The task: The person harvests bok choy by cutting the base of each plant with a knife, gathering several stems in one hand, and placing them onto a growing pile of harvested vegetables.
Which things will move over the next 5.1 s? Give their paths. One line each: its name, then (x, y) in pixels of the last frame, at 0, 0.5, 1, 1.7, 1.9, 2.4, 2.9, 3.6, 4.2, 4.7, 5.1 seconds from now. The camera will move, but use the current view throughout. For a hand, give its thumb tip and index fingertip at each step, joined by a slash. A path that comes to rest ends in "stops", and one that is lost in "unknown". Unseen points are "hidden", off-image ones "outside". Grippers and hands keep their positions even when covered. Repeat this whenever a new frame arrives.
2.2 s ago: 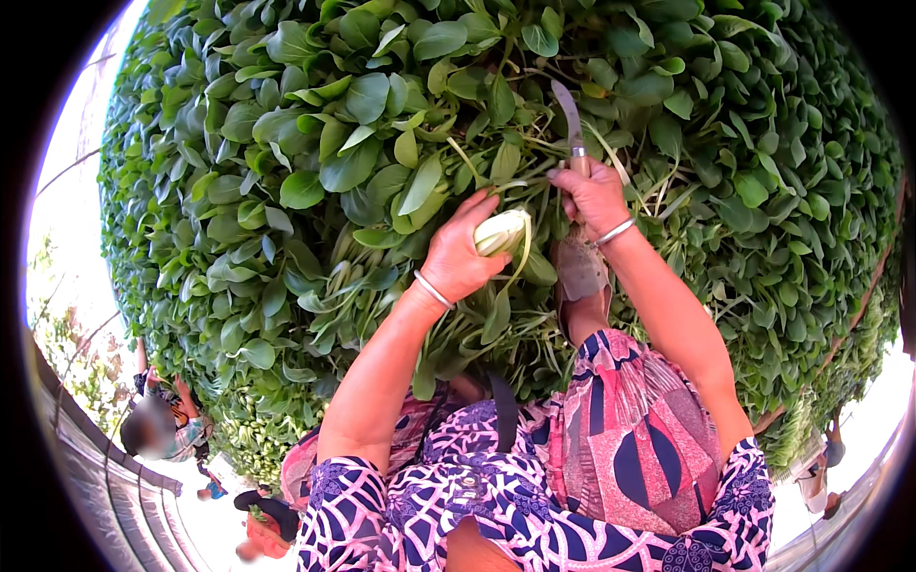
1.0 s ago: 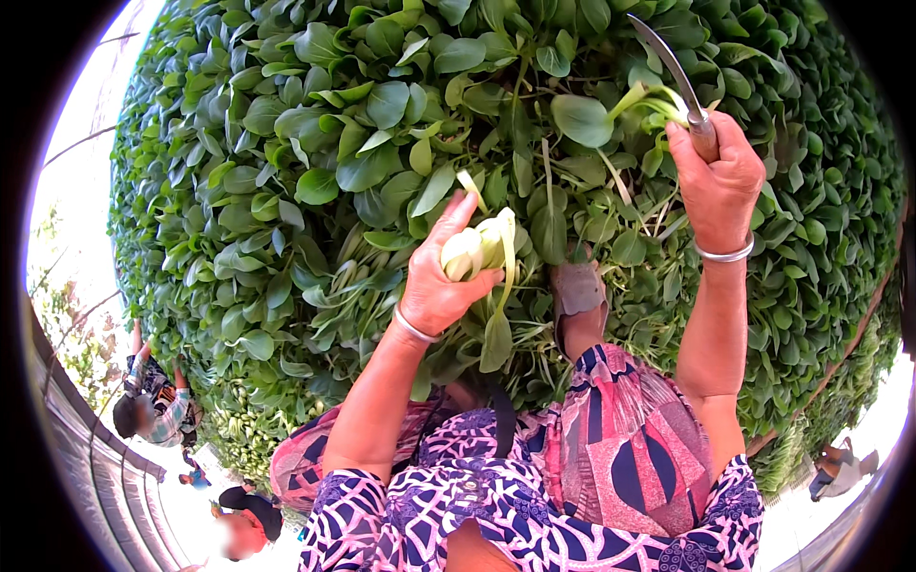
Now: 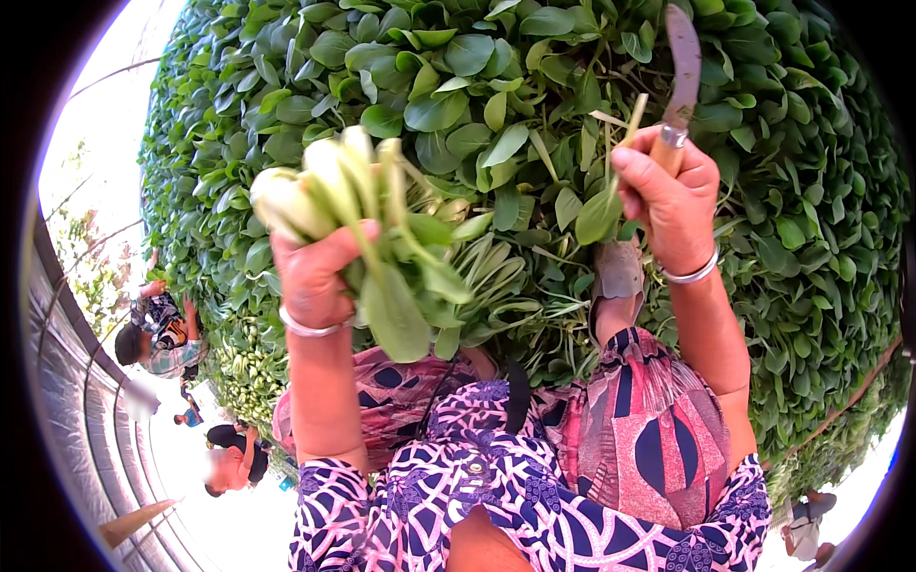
curved knife with wooden handle: (678, 100) (716, 109) (600, 107) (622, 116) (638, 112) (615, 147) hidden hidden (637, 121) (712, 89) (621, 80)
bunch of bok choy: (358, 214) (458, 263) (533, 277) stops
bunch of bok choy: hidden hidden hidden hidden hidden hidden hidden hidden (570, 181) (623, 157) (596, 162)
loose bok choy leaf with stalk: (607, 197) (658, 179) hidden hidden hidden hidden hidden hidden hidden hidden hidden
left hand: (376, 231)/(357, 178) (476, 294)/(421, 241) (438, 289)/(409, 251) (602, 185)/(613, 148) (589, 202)/(601, 150) (585, 210)/(582, 176) (565, 192)/(553, 174) (570, 208)/(562, 187) (563, 239)/(566, 200) (569, 246)/(577, 216) (600, 180)/(601, 104)
right hand: (620, 152)/(626, 154) (667, 141)/(673, 145) (592, 152)/(594, 143) (606, 145)/(609, 144) (617, 142)/(621, 143) (613, 169)/(634, 173) (616, 181)/(631, 180) (620, 184)/(630, 187) (616, 152)/(623, 165) (672, 118)/(670, 116) (612, 134)/(618, 133)

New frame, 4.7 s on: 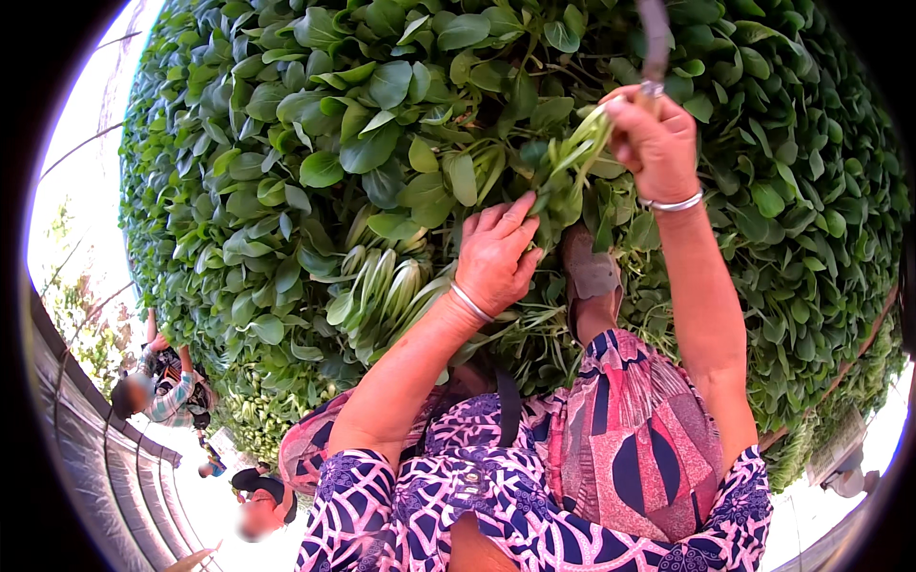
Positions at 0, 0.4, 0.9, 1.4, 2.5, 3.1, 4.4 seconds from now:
curved knife with wooden handle: (654, 64) (547, 78) (549, 166) hidden (491, 111) (516, 174) (518, 115)
bunch of bok choy: (570, 157) (536, 172) (470, 183) (471, 185) (482, 214) (454, 190) (474, 269)
left hand: (534, 256)/(537, 223) (547, 187)/(532, 108) (471, 207)/(471, 181) (474, 209)/(470, 175) (488, 230)/(471, 164) (441, 214)/(446, 187) (478, 282)/(480, 225)
right hand: (615, 105)/(613, 104) (546, 140)/(554, 135) (544, 178)/(561, 180) (541, 178)/(554, 180) (490, 171)/(510, 171) (520, 193)/(534, 193) (511, 160)/(498, 164)

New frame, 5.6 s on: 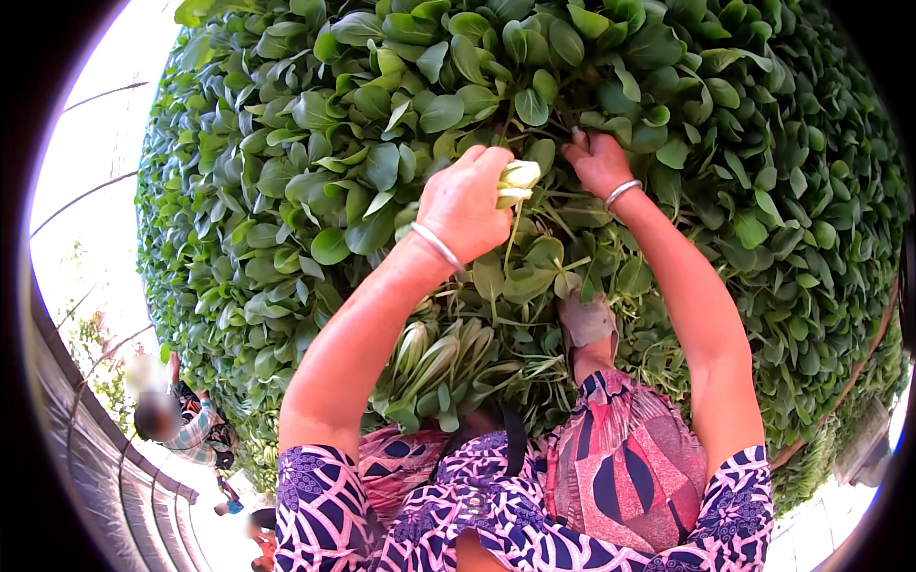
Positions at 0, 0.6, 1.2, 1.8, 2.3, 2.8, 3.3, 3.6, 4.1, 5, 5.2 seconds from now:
curved knife with wooden handle: (575, 132) (553, 115) hidden hidden hidden (523, 77) (543, 105) (510, 108) (536, 92) hidden hidden
bunch of bok choy: (507, 183) (478, 131) (482, 135) (481, 147) (487, 150) (486, 178) (466, 203) (476, 205) (488, 132) (452, 100) (447, 109)
left hand: (498, 199)/(510, 159) (454, 142)/(463, 118) (465, 151)/(465, 128) (470, 162)/(465, 138) (469, 164)/(468, 142) (470, 196)/(474, 153) (471, 219)/(466, 162) (508, 212)/(489, 158) (465, 147)/(479, 109) (429, 110)/(436, 94) (425, 121)/(430, 104)
right hand: (563, 146)/(576, 151) (549, 128)/(560, 123) (547, 132)/(552, 124) (544, 137)/(553, 129) (546, 155)/(563, 152) (509, 107)/(521, 123) (515, 155)/(523, 131) (503, 170)/(502, 156) (523, 104)/(527, 109) (517, 120)/(519, 116) (507, 123)/(513, 114)

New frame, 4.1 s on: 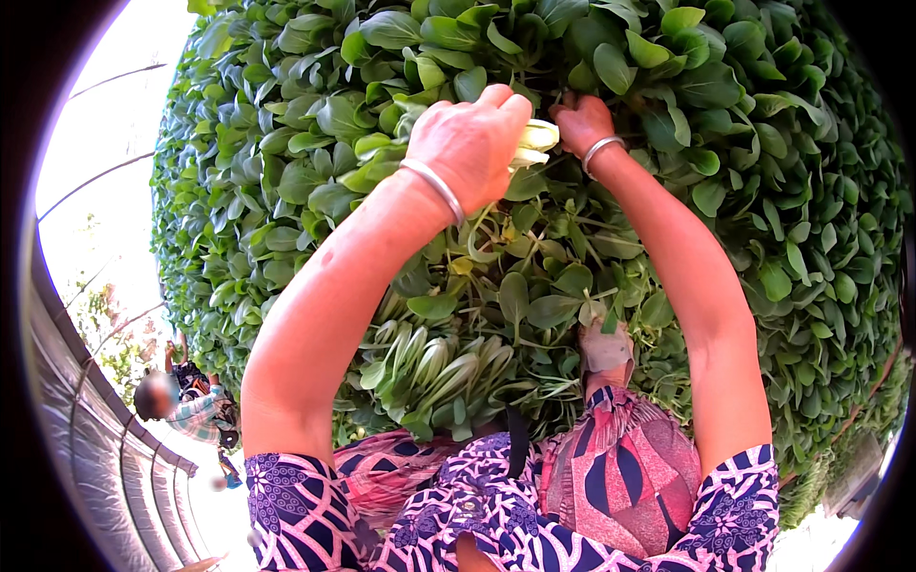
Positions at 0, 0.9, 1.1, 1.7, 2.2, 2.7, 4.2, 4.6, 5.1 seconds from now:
curved knife with wooden handle: (568, 97) hidden hidden hidden (627, 21) (345, 141) (443, 229) (537, 132) (536, 85)
bunch of bok choy: (521, 143) (482, 102) (477, 111) (521, 154) (501, 234) (362, 412) (408, 361) stops
left hand: (496, 155)/(512, 118) (458, 111)/(466, 93) (453, 122)/(458, 103) (492, 161)/(496, 133) (517, 236)/(497, 200) (396, 442)/(297, 324) (403, 371)/(394, 321) (368, 383)/(365, 344) (351, 252)/(342, 216)
right hand: (554, 110)/(558, 115) (546, 124)/(548, 119) (536, 125)/(542, 116) (553, 73)/(545, 100) (586, 77)/(590, 58) (420, 285)/(400, 213) (491, 270)/(507, 245) (568, 163)/(584, 143) (530, 96)/(547, 94)

